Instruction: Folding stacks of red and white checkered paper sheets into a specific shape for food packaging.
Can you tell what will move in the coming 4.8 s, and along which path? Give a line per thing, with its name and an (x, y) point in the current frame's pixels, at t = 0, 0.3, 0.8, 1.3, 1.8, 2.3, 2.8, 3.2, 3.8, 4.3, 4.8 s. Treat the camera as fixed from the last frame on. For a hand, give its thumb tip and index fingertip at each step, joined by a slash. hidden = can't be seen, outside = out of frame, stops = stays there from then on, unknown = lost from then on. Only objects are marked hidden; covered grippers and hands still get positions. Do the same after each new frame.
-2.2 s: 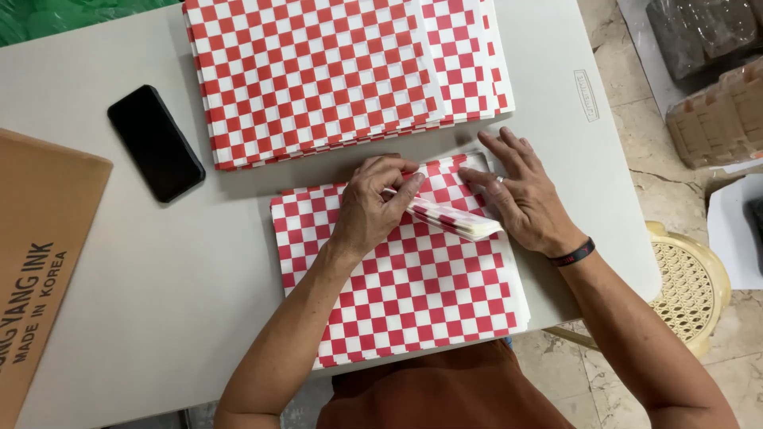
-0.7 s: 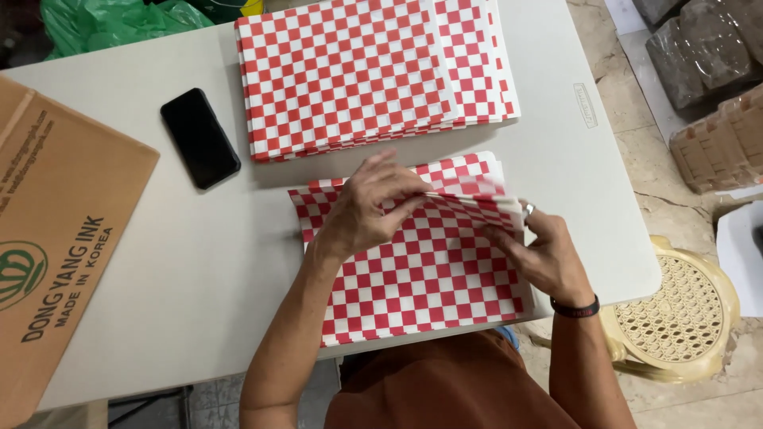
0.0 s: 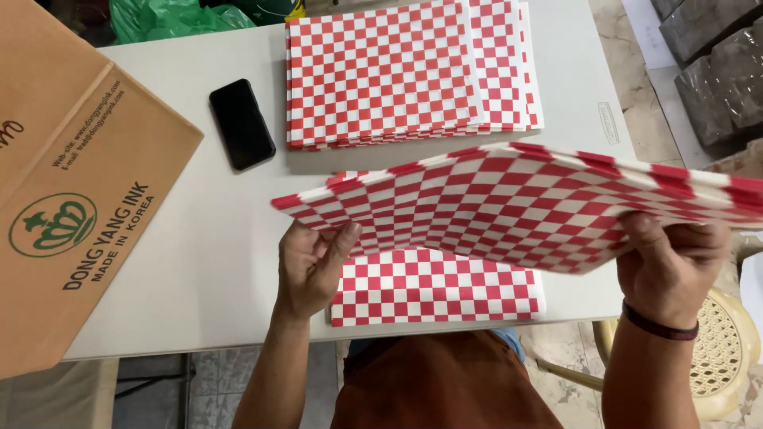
thin bundle of crimson checkered sheets: (489, 209) (477, 203) (464, 218) (450, 57) (428, 49) (423, 67) (427, 58) (418, 60) (421, 60) (417, 82) (417, 82)
thick stack of red checkered sheets: (435, 286) (435, 286) (435, 286) (435, 286) (435, 286) (435, 286) (435, 286) (435, 286) (435, 286) (435, 286) (417, 195)
left hand: (355, 233)/(359, 205) (358, 223)/(356, 206) (365, 226)/(364, 205) (348, 64)/(344, 44) (344, 42)/(339, 36) (340, 60)/(341, 66) (335, 54)/(328, 50) (334, 68)/(328, 59) (346, 59)/(346, 39) (357, 98)/(339, 67) (355, 233)/(324, 200)
right hand: (635, 216)/(659, 187) (597, 216)/(607, 187) (588, 217)/(582, 210) (563, 50)/(558, 35) (512, 25)/(512, 22) (502, 46)/(508, 53) (505, 38)/(517, 38) (496, 56)/(508, 56) (511, 26)/(516, 6) (518, 66)/(527, 56) (503, 211)/(527, 208)

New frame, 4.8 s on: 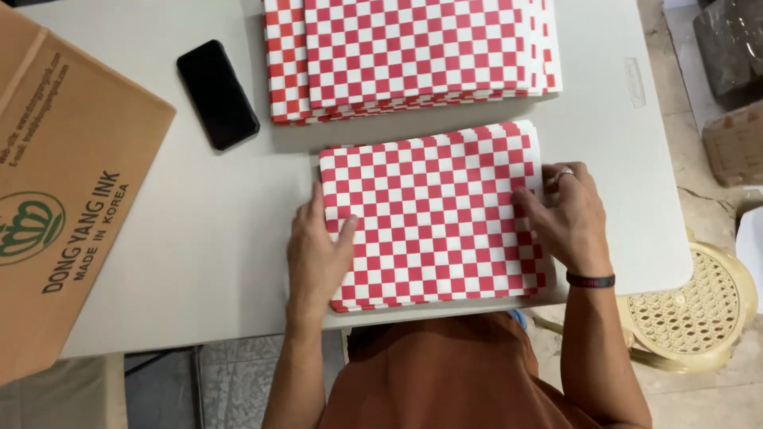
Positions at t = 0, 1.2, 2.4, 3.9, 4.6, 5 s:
thick stack of red checkered sheets: (434, 219) (529, 227) (509, 199) (484, 300) (471, 280) (505, 288)
single orange-red checkered sheet: hidden hidden (441, 121) (495, 219) (446, 195) (422, 314)
left hand: (353, 221)/(315, 185) (429, 224)/(428, 198) (394, 259)/(391, 255) (447, 198)/(443, 200) (385, 118)/(394, 105) (406, 144)/(422, 112)
right hand: (514, 191)/(540, 185) (631, 292)/(633, 266) (615, 267)/(620, 253) (549, 334)/(553, 308) (539, 318)/(539, 308) (536, 313)/(534, 302)

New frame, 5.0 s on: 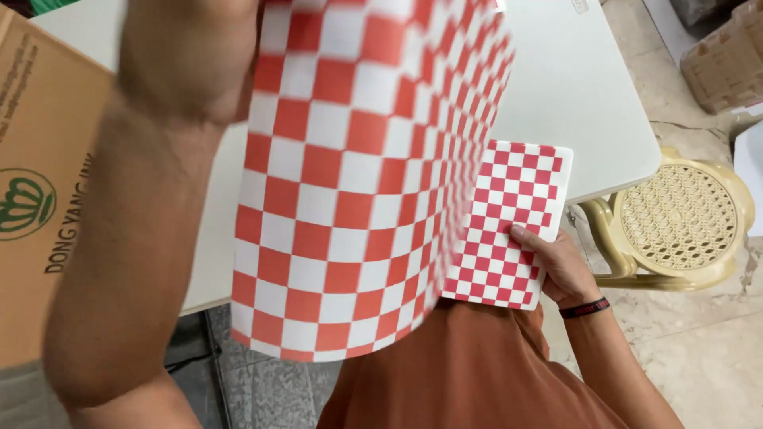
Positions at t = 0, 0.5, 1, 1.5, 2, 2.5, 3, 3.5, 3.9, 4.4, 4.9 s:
thick stack of red checkered sheets: (489, 224) (445, 222) (449, 214) (489, 232) (491, 243) (455, 183) (432, 130) (410, 127) (424, 144) (484, 187) (446, 210)
single orange-red checkered sheet: (364, 185) (429, 217) (444, 222) (488, 238) (489, 249) (456, 192) (431, 140) (409, 137) (424, 153) (484, 193) (440, 212)
left hand: outside (348, 124)/(364, 112) (383, 146)/(364, 109) (404, 218)/(373, 178) (346, 281)/(368, 289) (336, 206)/(339, 183) (326, 166)/(313, 130) (337, 173)/(303, 137) (332, 155)/(336, 130) (373, 184)/(383, 155) (389, 179)/(385, 165)
right hand: (510, 224)/(509, 219) (561, 190)/(514, 201) (521, 218)/(510, 227) (565, 243)/(558, 231) (569, 242)/(561, 225) (544, 195)/(536, 180) (516, 136)/(518, 112) (505, 139)/(511, 117) (537, 139)/(536, 112) (558, 179)/(563, 180) (555, 215)/(506, 194)

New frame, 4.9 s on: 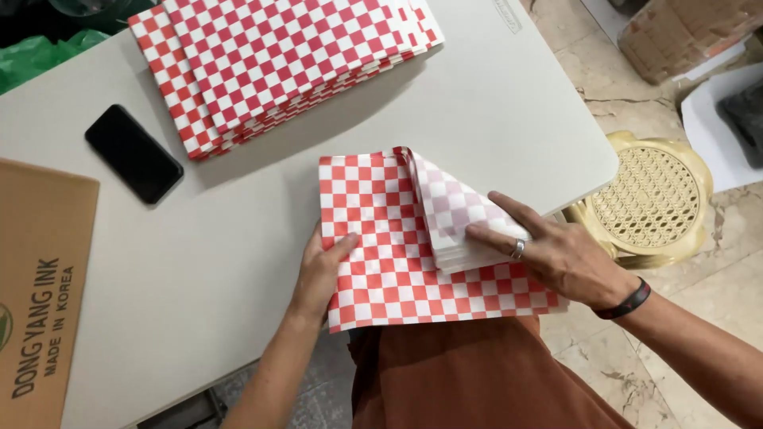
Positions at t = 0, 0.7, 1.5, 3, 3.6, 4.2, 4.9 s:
thick stack of red checkered sheets: (423, 244) (418, 220) (386, 200) (373, 202) stops
single orange-red checkered sheet: (417, 248) (418, 220) (384, 195) (373, 202) (375, 206) stops
left hand: (360, 231)/(354, 213) (331, 243)/(297, 207) (355, 327)/(302, 260) (276, 229)/(249, 198) (397, 127)/(377, 108) (377, 116)/(381, 141) (390, 132)/(377, 100)
right hand: (528, 238)/(477, 225) (490, 184)/(491, 150) (491, 275)/(459, 179) (454, 181)/(465, 137) (427, 115)/(418, 99) (446, 94)/(421, 73) (442, 94)/(418, 78)

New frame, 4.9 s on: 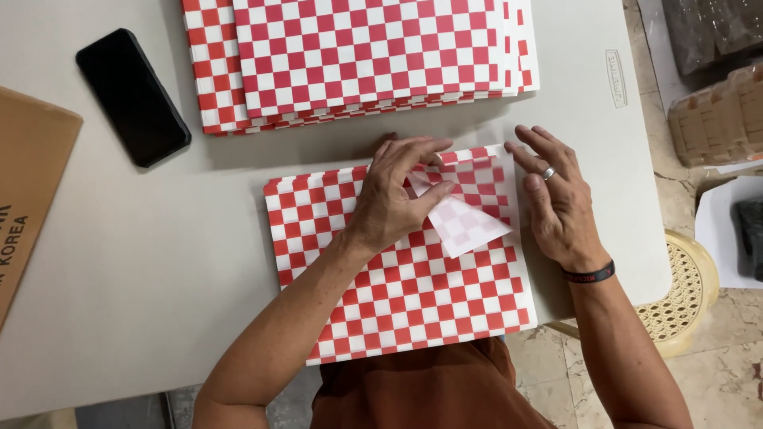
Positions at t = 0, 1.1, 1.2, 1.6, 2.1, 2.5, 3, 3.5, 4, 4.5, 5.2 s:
left hand: (451, 188)/(451, 150) (449, 189)/(443, 177) (448, 186)/(444, 178) (443, 191)/(443, 187) (456, 181)/(432, 198) (449, 185)/(448, 158) (459, 183)/(433, 195) (451, 185)/(446, 174) (460, 190)/(433, 198) (440, 184)/(447, 180) (439, 179)/(439, 185)
right hand: (532, 177)/(508, 143) (542, 180)/(521, 145) (538, 191)/(513, 160) (514, 208)/(501, 188) (510, 187)/(494, 155) (514, 196)/(480, 164) (507, 183)/(487, 153) (548, 178)/(519, 139) (506, 183)/(483, 161) (531, 174)/(501, 149) (533, 176)/(498, 153)

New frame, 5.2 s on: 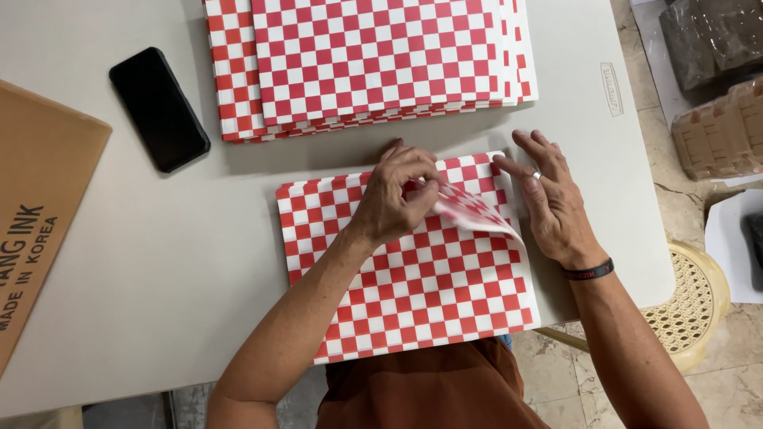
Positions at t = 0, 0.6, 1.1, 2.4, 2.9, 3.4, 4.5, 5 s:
left hand: (440, 182)/(440, 188) (448, 191)/(448, 153) (457, 190)/(436, 196) (451, 187)/(445, 187) (451, 196)/(449, 160) (450, 191)/(427, 200) (441, 193)/(448, 161) (452, 191)/(447, 183)
right hand: (529, 178)/(496, 158) (526, 180)/(502, 146) (507, 185)/(481, 166) (511, 186)/(492, 162) (533, 191)/(502, 148) (506, 197)/(484, 169) (524, 190)/(495, 156) (505, 200)/(479, 172)

